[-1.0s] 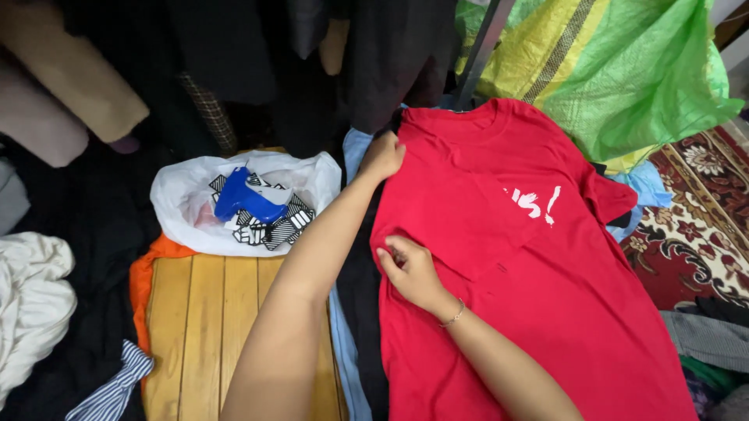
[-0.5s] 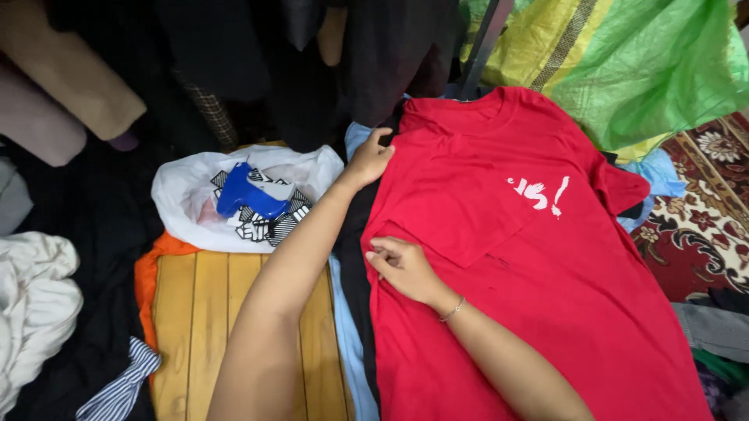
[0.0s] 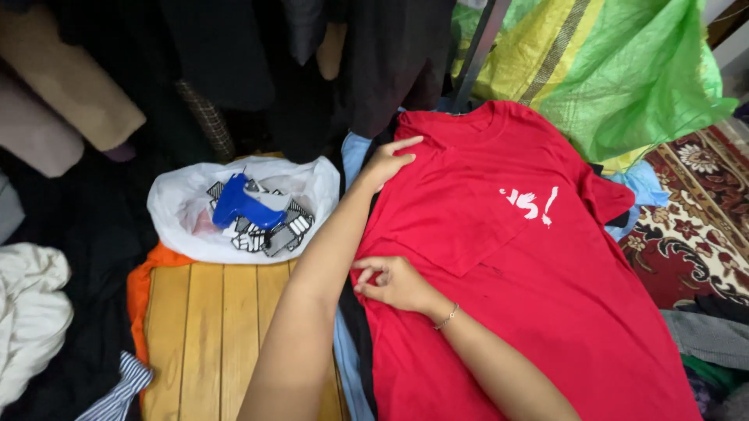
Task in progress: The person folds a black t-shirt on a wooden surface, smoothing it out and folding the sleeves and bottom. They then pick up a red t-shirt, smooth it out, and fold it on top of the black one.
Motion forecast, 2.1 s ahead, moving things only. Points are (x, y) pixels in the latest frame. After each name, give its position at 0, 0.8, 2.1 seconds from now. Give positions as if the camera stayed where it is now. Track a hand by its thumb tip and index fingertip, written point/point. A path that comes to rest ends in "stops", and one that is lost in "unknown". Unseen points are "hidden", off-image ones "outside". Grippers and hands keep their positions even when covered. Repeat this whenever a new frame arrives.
red t-shirt with white lettering: (513, 257) (510, 254) (492, 253)
left hand: (422, 158)/(428, 138) (419, 144)/(432, 131) (370, 117)/(370, 114)
right hand: (358, 291)/(350, 267) (408, 231)/(402, 221) (331, 293)/(328, 269)

